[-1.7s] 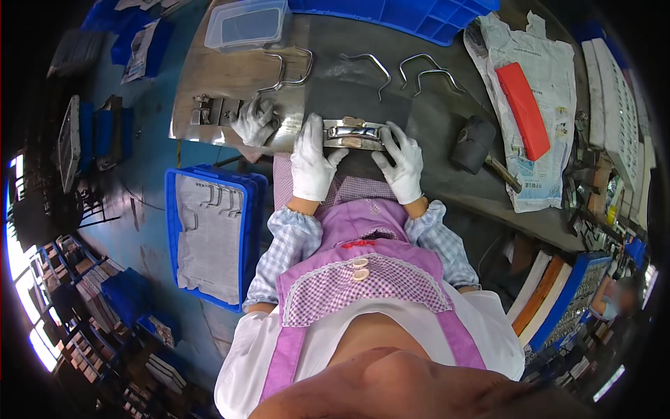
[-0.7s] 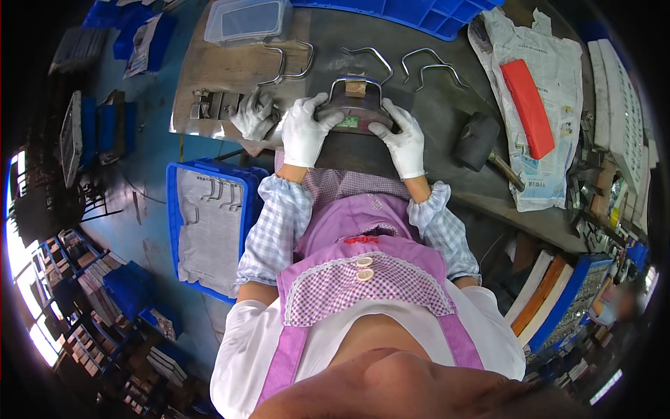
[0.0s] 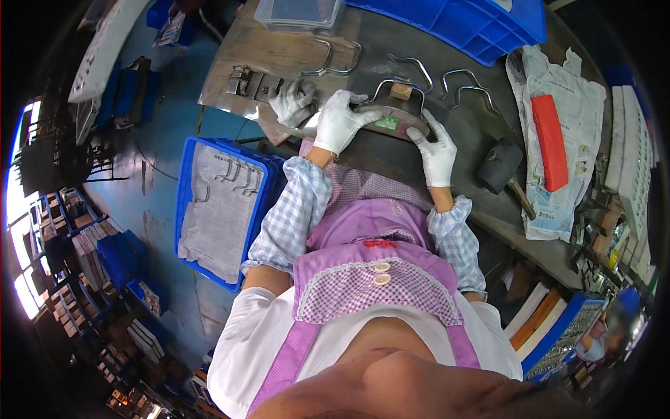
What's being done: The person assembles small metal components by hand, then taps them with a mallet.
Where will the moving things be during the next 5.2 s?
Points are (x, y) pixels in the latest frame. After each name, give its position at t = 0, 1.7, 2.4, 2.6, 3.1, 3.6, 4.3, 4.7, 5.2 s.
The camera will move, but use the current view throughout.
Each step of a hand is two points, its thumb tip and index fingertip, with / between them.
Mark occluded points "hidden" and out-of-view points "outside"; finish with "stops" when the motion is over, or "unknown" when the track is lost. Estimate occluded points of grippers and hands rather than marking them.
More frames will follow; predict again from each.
black rubber mallet: (504, 171) (504, 171) (504, 171) (503, 171) (530, 178) (507, 187) (518, 173) (508, 148) (508, 148)
curved metal jig block: (393, 115) (389, 133) stops
bent chrome handle: (401, 82) (333, 117) (339, 123) (399, 151) (461, 163) (450, 165) (460, 163) (404, 177) (391, 130)
left hand: (382, 115)/(359, 101) (347, 123)/(356, 118) (349, 136)/(356, 140) (382, 170)/(380, 159) (455, 170)/(455, 158) (452, 174)/(447, 162) (451, 172)/(449, 163) (389, 176)/(392, 160) (377, 151)/(358, 114)
right hand: (407, 131)/(423, 113) (430, 148)/(431, 133) (453, 165)/(454, 148) (516, 193)/(520, 179) (518, 187)/(506, 194) (483, 203)/(482, 204) (501, 187)/(512, 183) (416, 191)/(411, 172) (423, 146)/(428, 130)

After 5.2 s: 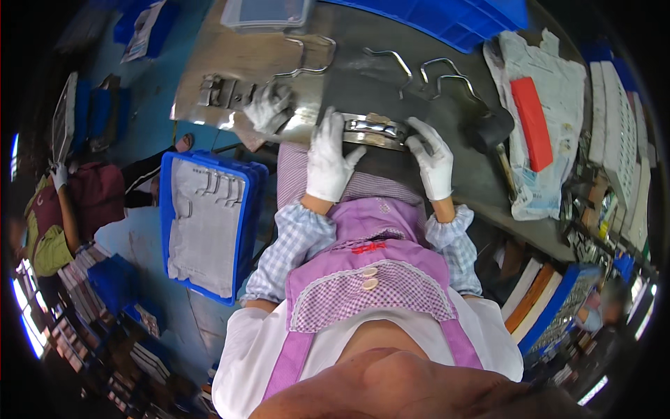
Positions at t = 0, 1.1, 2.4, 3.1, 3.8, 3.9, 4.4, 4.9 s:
black rubber mallet: (493, 136) (493, 136) (485, 132) (445, 183) (497, 151) stops
curved metal jig block: (373, 134) (373, 114) (371, 130) (371, 130) (371, 130) (371, 130) (366, 136) (369, 119)
bent chrome handle: (373, 127) (379, 79) (391, 55) (355, 73) stops
bent chrome handle: (401, 62) (401, 62) hidden (370, 145) (375, 125) (372, 126) (368, 129) (375, 85)
left hand: (361, 149)/(338, 114) (365, 114)/(333, 104) (399, 67)/(387, 71) (367, 154)/(358, 154) (340, 135)/(323, 116) (356, 144)/(343, 114) (353, 149)/(336, 120) (356, 119)/(334, 102)
right hand: (408, 140)/(411, 123) (391, 127)/(403, 109) (473, 147)/(472, 146) (441, 189)/(436, 171) (390, 142)/(392, 122) (392, 144)/(393, 121) (393, 155)/(402, 132) (390, 130)/(403, 111)

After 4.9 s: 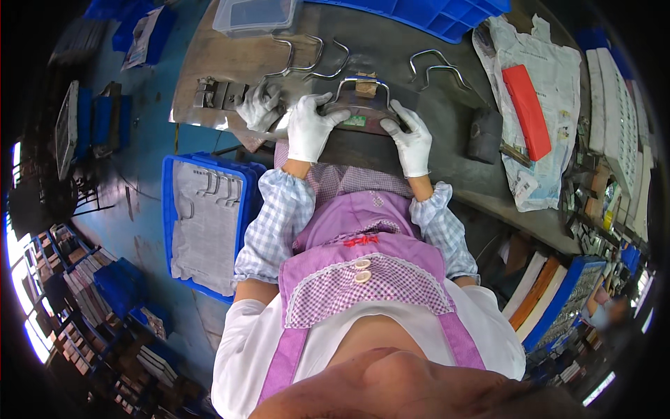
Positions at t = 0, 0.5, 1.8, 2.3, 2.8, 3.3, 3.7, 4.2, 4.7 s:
black rubber mallet: (490, 139) (490, 139) (493, 140) (568, 172) (498, 140) stops
bent chrome handle: (364, 80) (363, 104) (328, 151) (362, 142) (358, 141) (358, 110) (358, 111) stops
left hand: (347, 114)/(326, 99) (347, 131)/(326, 110) (334, 162)/(325, 167) (359, 144)/(352, 144) (376, 147)/(377, 155) (354, 129)/(333, 98) (357, 136)/(331, 101) (345, 132)/(325, 103) (348, 133)/(325, 102)
right hand: (381, 123)/(393, 104) (383, 140)/(396, 118) (507, 160)/(508, 136) (445, 183)/(443, 162) (408, 171)/(401, 147) (384, 129)/(386, 111) (381, 125)/(385, 103) (386, 142)/(397, 116) (384, 139)/(394, 118)

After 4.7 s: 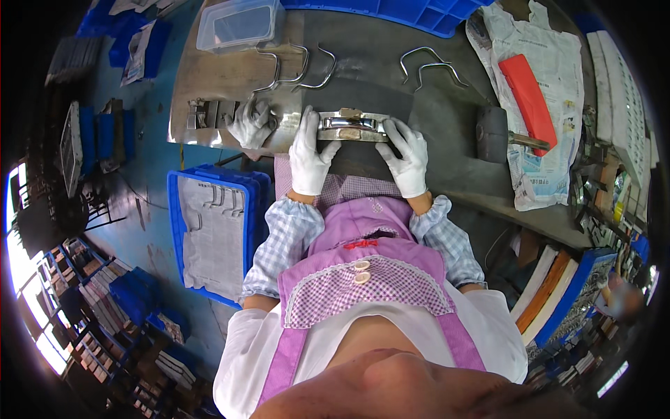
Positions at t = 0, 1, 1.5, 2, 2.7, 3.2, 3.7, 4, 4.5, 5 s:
black rubber mallet: (498, 135) (498, 135) (498, 135) (499, 136) (503, 175) (494, 179) (469, 169) (493, 135) (488, 140) (488, 140)
curved metal jig block: (351, 128) (355, 109) (350, 125) stops
bent chrome handle: (351, 123) (356, 75) (352, 118) (406, 177) (436, 148) (455, 155) (429, 151) (425, 155) (371, 180) (351, 123)
left hand: (340, 142)/(313, 113) (340, 112)/(316, 103) (313, 136)/(311, 137) (404, 171)/(408, 156) (435, 146)/(433, 127) (438, 164)/(442, 154) (431, 146)/(432, 135) (432, 160)/(438, 162) (366, 186)/(359, 178) (345, 143)/(315, 112)
right hand: (378, 145)/(385, 123) (374, 124)/(388, 99) (374, 133)/(371, 111) (514, 145)/(510, 124) (495, 193)/(496, 183) (479, 197)/(478, 195) (473, 197)/(474, 188) (496, 161)/(507, 147) (380, 192)/(368, 170) (370, 138)/(370, 119)

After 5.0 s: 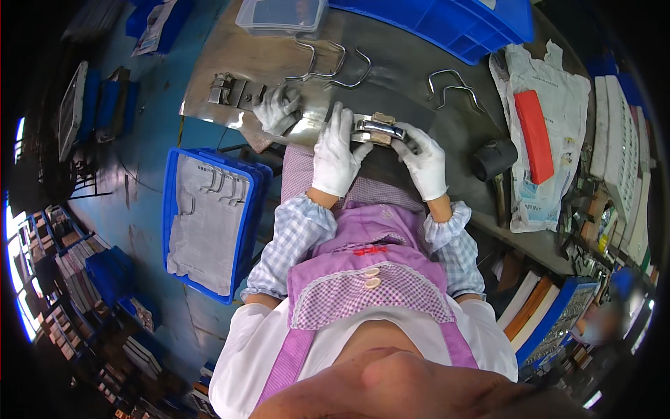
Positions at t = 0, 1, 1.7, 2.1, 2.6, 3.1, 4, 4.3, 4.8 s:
black rubber mallet: (495, 166) (495, 166) (495, 166) (495, 166) (486, 161) (462, 134) (504, 164) stops
curved metal jig block: (376, 131) (377, 115) (378, 132) stops
bent chrome handle: (378, 127) (382, 83) (375, 125) (389, 70) (394, 74) (400, 79) stops
bent chrome handle: (443, 71) (443, 71) (443, 71) (443, 71) (437, 64) (375, 159) (380, 148) (380, 127) (381, 117)
left hand: (368, 145)/(348, 110) (362, 116)/(341, 98) (359, 132)/(350, 114) (401, 82)/(386, 73) (437, 72)/(426, 60) (368, 170)/(362, 163) (359, 153)/(355, 139) (365, 150)/(349, 118) (362, 138)/(343, 116)
right hand: (395, 144)/(398, 126) (392, 132)/(409, 111) (398, 141)/(401, 122) (476, 143)/(484, 129) (481, 177)/(498, 169) (447, 174)/(450, 176) (401, 159)/(405, 144) (406, 145)/(408, 126) (395, 150)/(410, 126)

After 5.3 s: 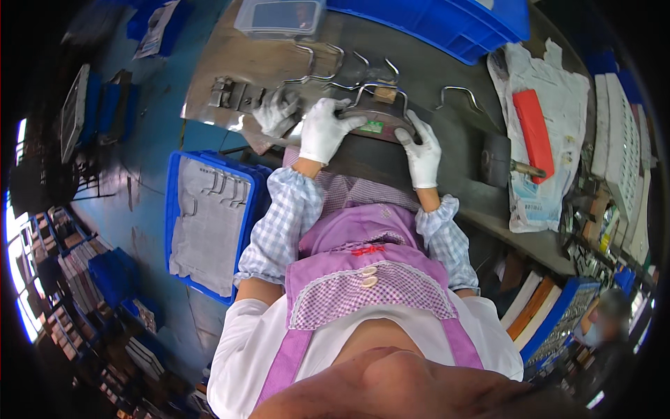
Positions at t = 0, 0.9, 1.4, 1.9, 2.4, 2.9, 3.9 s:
black rubber mallet: (502, 162) (502, 162) (491, 167) (480, 170) (443, 195) (492, 159) (492, 159)
curved metal jig block: (378, 118) (374, 134) (374, 134) (374, 134) (374, 134) (374, 134) (374, 129)
bent chrome handle: (384, 86) (410, 85) (414, 92) (417, 97) stops
bent chrome handle: (456, 88) (456, 88) (462, 88) (384, 165) (379, 159) (370, 168) (379, 117)
left hand: (363, 121)/(343, 105) (412, 95)/(413, 79) (452, 91)/(445, 82) (368, 173)/(369, 158) (375, 161)/(366, 159) (376, 171)/(391, 173) (359, 140)/(339, 118)
right hand: (394, 132)/(408, 114) (465, 122)/(476, 99) (499, 178)/(503, 167) (478, 183)/(490, 176) (460, 201)/(464, 187) (387, 198)/(388, 179) (387, 151)/(403, 127)

